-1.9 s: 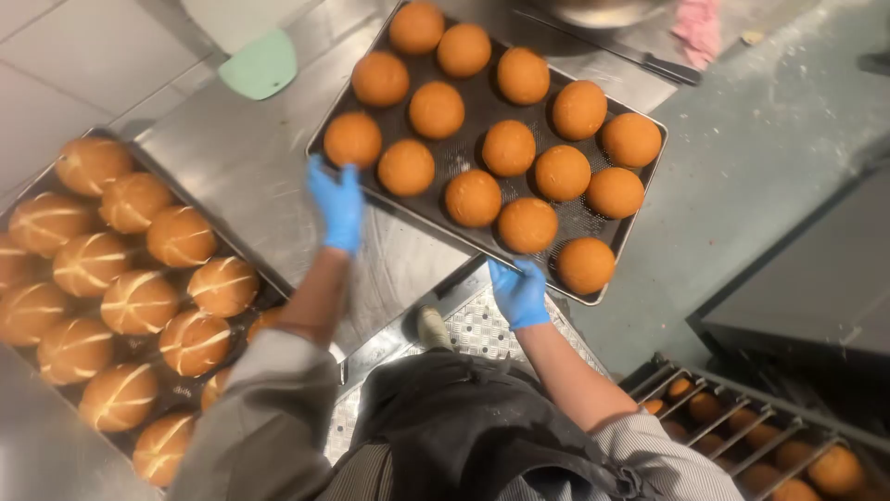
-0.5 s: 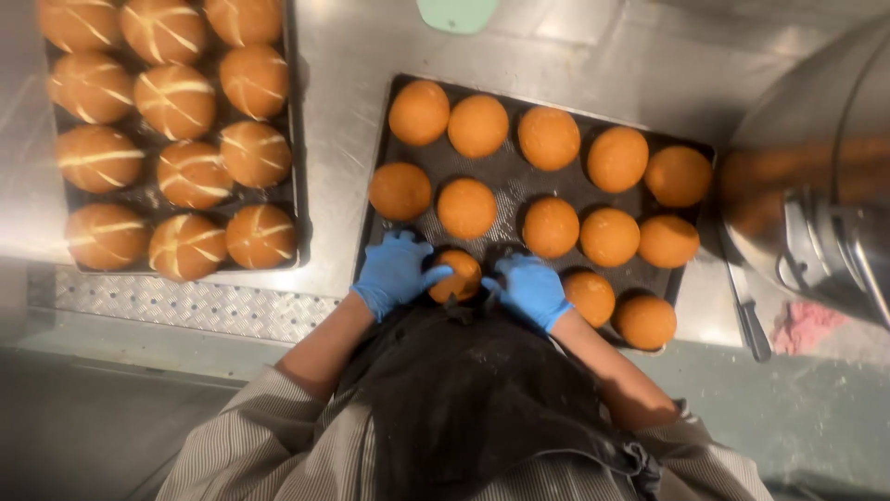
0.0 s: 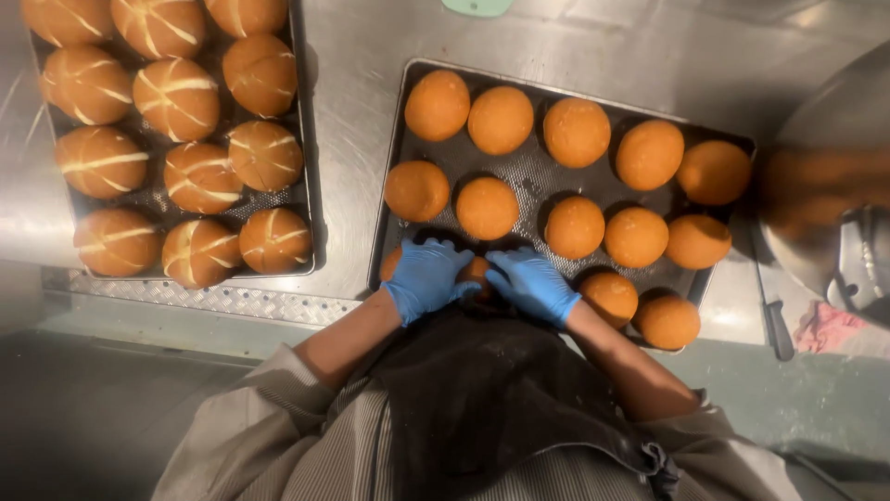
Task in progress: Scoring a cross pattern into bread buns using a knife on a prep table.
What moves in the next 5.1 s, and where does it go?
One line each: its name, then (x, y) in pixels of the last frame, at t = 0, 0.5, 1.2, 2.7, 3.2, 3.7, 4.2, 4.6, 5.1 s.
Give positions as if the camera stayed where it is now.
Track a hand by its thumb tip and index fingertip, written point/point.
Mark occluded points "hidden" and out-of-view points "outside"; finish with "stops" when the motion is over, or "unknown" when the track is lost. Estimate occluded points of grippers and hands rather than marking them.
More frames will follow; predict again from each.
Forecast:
mint green dough scraper: (477, 6) (477, 6) outside (449, 151) (459, 146) (464, 147) (571, 176) (607, 182) (695, 303)
round golden bun: (487, 207) (487, 207) (494, 236) stops
round golden bun: (574, 227) (554, 254) (565, 250) stops
round golden bun: (437, 104) (437, 104) (437, 104) (438, 97) (447, 104) (453, 102) (461, 113) stops
round golden bun: (501, 120) (501, 120) (501, 120) (501, 120) (501, 120) (513, 117) (524, 129) stops
round golden bun: (576, 132) (576, 132) (576, 132) (576, 132) (576, 132) (576, 132) (598, 139) (607, 141) (644, 156)
left hand: (475, 292)/(463, 263) (478, 198)/(459, 183) (372, 235)/(349, 211) (429, 68)/(420, 24) (477, 55)/(475, 44) (481, 57)/(473, 35) (664, 89)/(641, 68) (661, 91)/(635, 88) (753, 151)/(702, 149)
right hand: (488, 277)/(488, 258) (536, 223)/(547, 215) outside (468, 187)/(467, 184) (469, 176)/(467, 176) (464, 178)/(464, 183) (570, 205)/(571, 204) (609, 228)/(614, 231) (668, 317)/(648, 320)

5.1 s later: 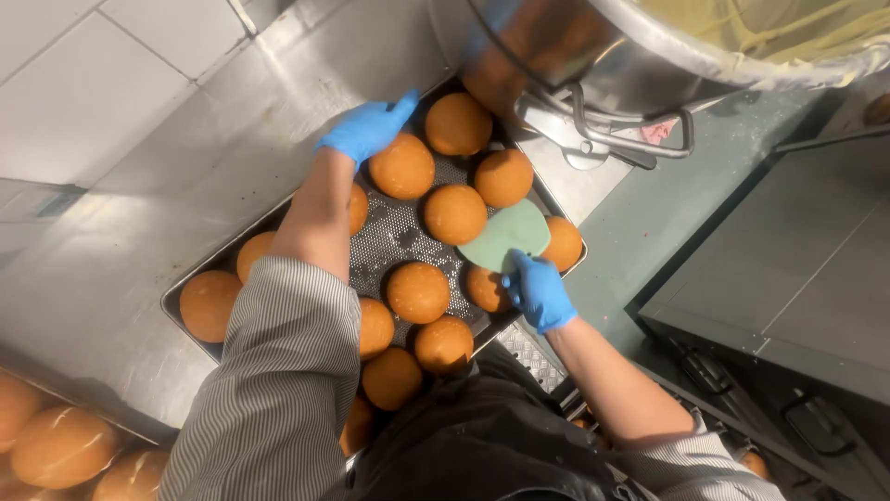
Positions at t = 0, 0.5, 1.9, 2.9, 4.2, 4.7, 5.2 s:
dark perforated baking tray of plain buns: (389, 257) (389, 257) (389, 257) (357, 250) (384, 278) (369, 264) (360, 265)
mint green dough scraper: (506, 237) (506, 228) (437, 196) (556, 210) (541, 198) (599, 192) (539, 157)
round golden bun: (391, 377) (391, 377) (391, 377) (391, 377) (417, 354) (426, 354) (426, 354)
left hand: (414, 98)/(399, 117) (471, 138)/(436, 116) (407, 119)/(401, 103) (264, 425)/(238, 412) (438, 363)/(442, 338) (394, 415)/(379, 410) (390, 403)/(373, 400)
right hand: (514, 250)/(505, 268) (523, 237)/(516, 255) (451, 207)/(443, 228) (579, 213)/(580, 213) (569, 201)/(561, 202) (621, 190)/(611, 194) (617, 218)/(600, 231)

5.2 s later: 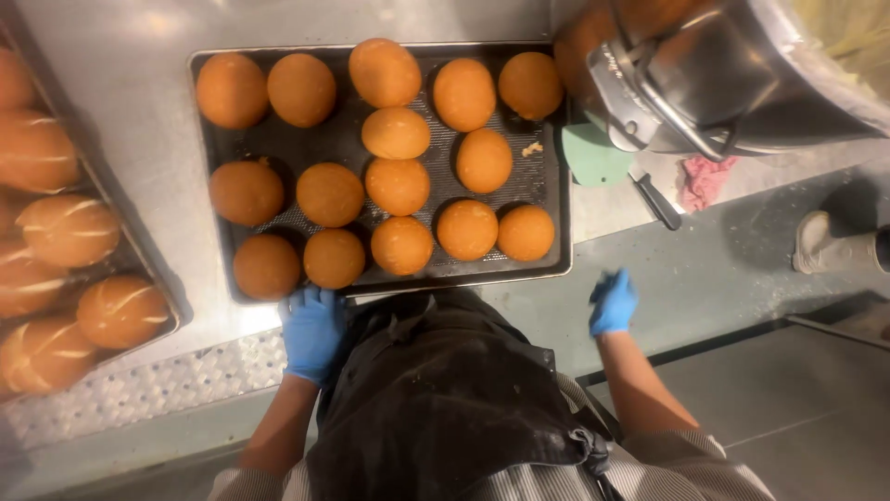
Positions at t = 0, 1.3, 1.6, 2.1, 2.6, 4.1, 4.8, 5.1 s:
long black-handled bread knife: (640, 178) (640, 178) (640, 178) (640, 178) (640, 178) (634, 200) (539, 246) (544, 212)
round golden bun: (266, 266) (292, 265) (275, 270) (275, 277) (279, 271) (290, 268) (247, 294) (184, 348)
round golden bun: (334, 257) (353, 238) (329, 261) (340, 258) (331, 223) stops
round golden bun: (467, 230) (467, 230) (467, 230) (467, 230) (472, 254) (456, 198) stops
round golden bun: (526, 232) (523, 234) (530, 237) (541, 228) (547, 231) (521, 194) stops
round golden bun: (396, 134) (396, 134) (396, 134) (404, 144) (441, 137) stops
left hand: (341, 301)/(327, 289) (377, 258)/(353, 212) (341, 289)/(308, 259) (367, 283)/(327, 229) (363, 291)/(325, 242) (292, 267)/(271, 250) (171, 325)/(223, 266) (48, 396)/(148, 302)
right hand: (625, 269)/(604, 272) (540, 236)/(559, 233) (515, 251)/(519, 214) (393, 161)/(400, 113) (474, 266)/(478, 224) (652, 242)/(649, 226) (573, 269)/(573, 264) (569, 237)/(576, 233)

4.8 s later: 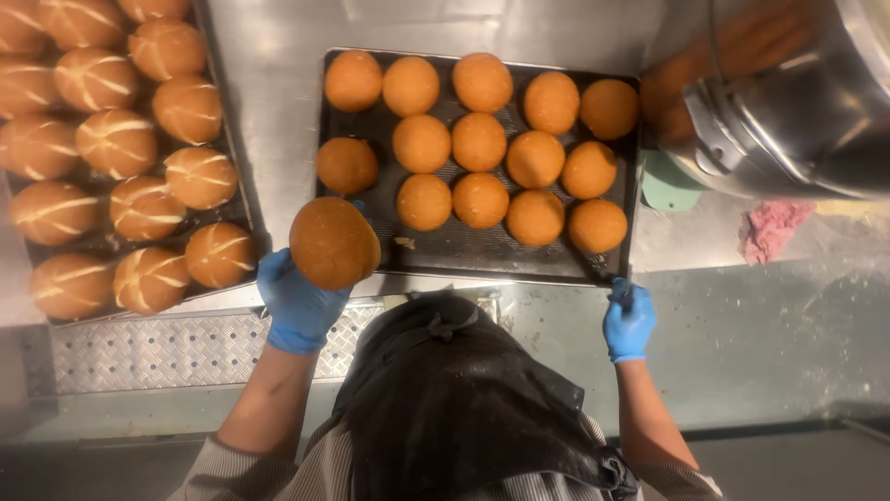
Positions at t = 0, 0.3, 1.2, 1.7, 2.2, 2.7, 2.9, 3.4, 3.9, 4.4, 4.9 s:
long black-handled bread knife: (591, 262) (604, 228) (345, 158) (351, 161) (339, 162) (355, 164) (357, 210) (352, 181) (355, 186) (334, 173) (346, 184)
round golden bun: (334, 242) (276, 270) (260, 220) (289, 237) (284, 227) (321, 236) (298, 226) (279, 245) (309, 265) (291, 227) (355, 271)
left hand: (281, 245)/(325, 210) (190, 270)/(275, 217) (192, 235)/(272, 140) (229, 250)/(315, 160) (199, 231)/(310, 158) (272, 270)/(302, 194) (226, 180)/(323, 178) (205, 238)/(300, 176) (249, 254)/(330, 209) (218, 211)/(310, 165) (262, 218)/(392, 201)
right hand: (621, 289)/(621, 285) (621, 257)/(628, 255) (377, 330)/(386, 312) (383, 325)/(393, 312) (393, 335)/(402, 322) (407, 345)/(416, 337) (402, 350)/(413, 338) (396, 367)/(403, 354) (398, 350)/(410, 339) (397, 352)/(412, 342) (429, 356)/(442, 346)

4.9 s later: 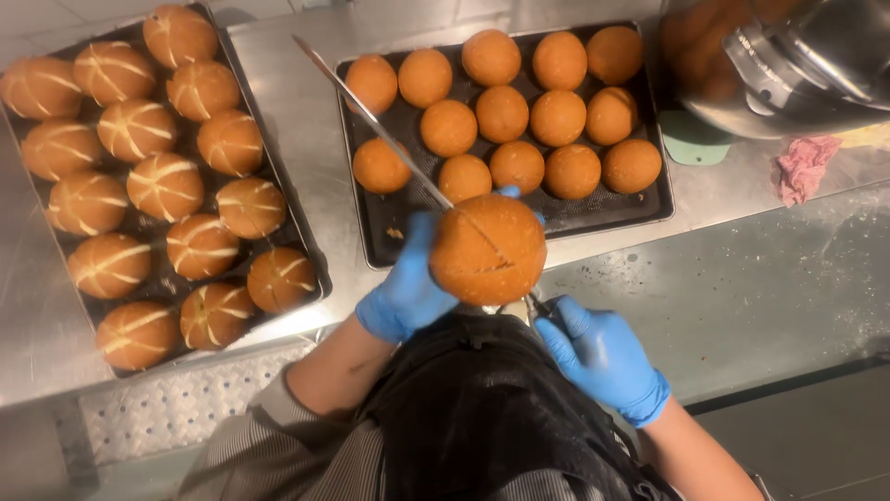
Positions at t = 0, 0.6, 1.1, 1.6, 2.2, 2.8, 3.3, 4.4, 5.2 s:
long black-handled bread knife: (424, 184) (728, 144) (769, 170) (763, 169) (740, 157) (715, 145) (588, 155) (666, 201) (684, 120)
round golden bun: (487, 249) (780, 217) outside outside (871, 282) (791, 221) (475, 200) hidden (477, 239)
round golden bun: (464, 180) (464, 180) (464, 180) (464, 180) (464, 180) (464, 180) (464, 180) hidden (678, 188)
left hand: (403, 209)/(503, 181) (683, 192)/(708, 159) (876, 205)/(872, 162) (873, 244)/(864, 193) (778, 236)/(784, 206) (717, 230)/(695, 187) (447, 195)/(437, 183) unknown
right hand: (539, 332)/(549, 321) (731, 351)/(729, 339) (782, 361)/(792, 362) (775, 372)/(783, 369) (739, 351)/(739, 341) (745, 327)/(730, 339) (659, 284)/(665, 292) (689, 323)/(683, 322) (754, 328)/(756, 319)

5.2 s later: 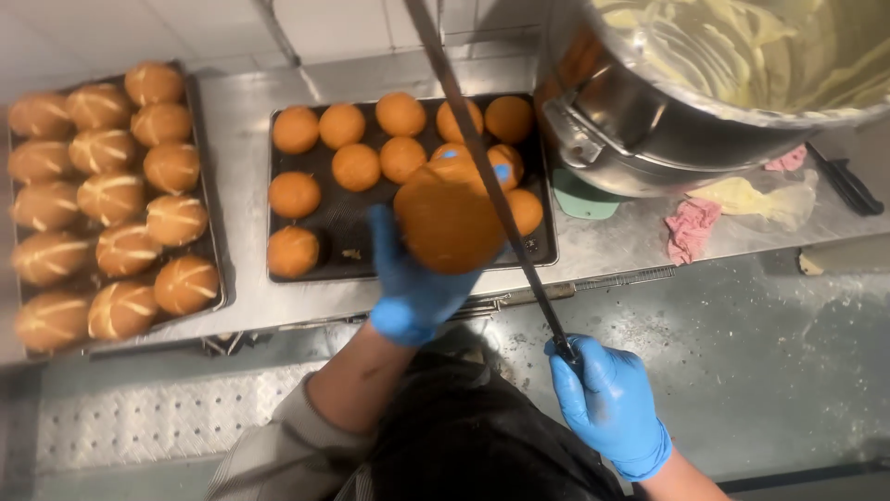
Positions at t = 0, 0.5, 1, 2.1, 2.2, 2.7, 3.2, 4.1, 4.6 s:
long black-handled bread knife: (483, 164) (501, 189) (486, 201) (511, 218) (510, 212) (485, 224) (537, 226) (534, 215) (476, 199)
round golden bun: (451, 216) (490, 233) (486, 233) (531, 287) (537, 282) (527, 263) (516, 258) (539, 271) (501, 247)
left hand: (370, 209)/(443, 174) (449, 247)/(493, 183) (470, 265)/(501, 193) (483, 295)/(528, 268) (476, 280)/(531, 262) (478, 260)/(526, 244) (475, 238)/(519, 214) (496, 251)/(539, 226) (456, 231)/(508, 201)
right hand: (550, 359)/(551, 349) (561, 373)/(563, 367) (557, 384)/(563, 383) (564, 397)/(562, 407) (569, 392)/(568, 400) (587, 381)/(602, 373) (577, 380)/(589, 380) (563, 365)/(575, 369) (546, 365)/(560, 368)

